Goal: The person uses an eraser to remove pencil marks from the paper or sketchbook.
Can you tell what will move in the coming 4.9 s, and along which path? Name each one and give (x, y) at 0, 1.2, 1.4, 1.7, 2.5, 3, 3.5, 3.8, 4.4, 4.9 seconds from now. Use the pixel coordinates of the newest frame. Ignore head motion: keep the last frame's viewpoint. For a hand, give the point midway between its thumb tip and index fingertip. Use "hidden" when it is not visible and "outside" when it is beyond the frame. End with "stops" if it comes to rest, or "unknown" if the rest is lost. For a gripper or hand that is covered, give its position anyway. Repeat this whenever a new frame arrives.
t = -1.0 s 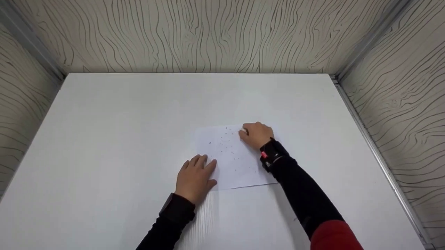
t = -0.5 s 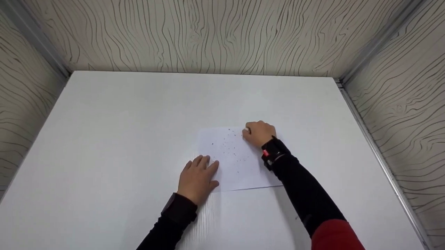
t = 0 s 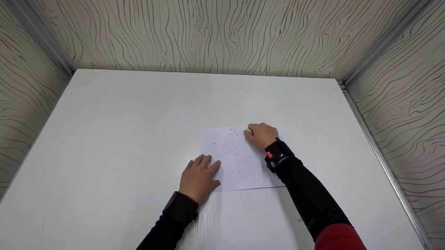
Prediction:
white sheet of paper: (241, 158) (241, 158) (241, 158) (241, 158) (241, 158) (241, 158) (242, 156) (242, 156) (242, 155) (234, 145)
small white eraser: (250, 131) (285, 137) (295, 138) (302, 144) stops
left hand: (224, 178) (215, 173) (214, 174) (215, 173) (200, 156) (201, 153) (202, 154) (205, 155) (208, 151) (204, 150)
right hand: (257, 139) (295, 147) (305, 149) (312, 154) (282, 159) (281, 161) (281, 162) (280, 162) (281, 161) (285, 157)

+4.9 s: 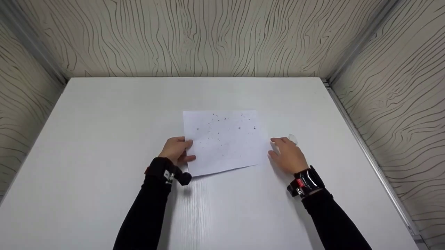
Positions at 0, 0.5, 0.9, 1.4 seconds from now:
white sheet of paper: (225, 140) (238, 113) (264, 115) (267, 109)
left hand: (198, 149) (211, 133) (240, 131) (237, 128)

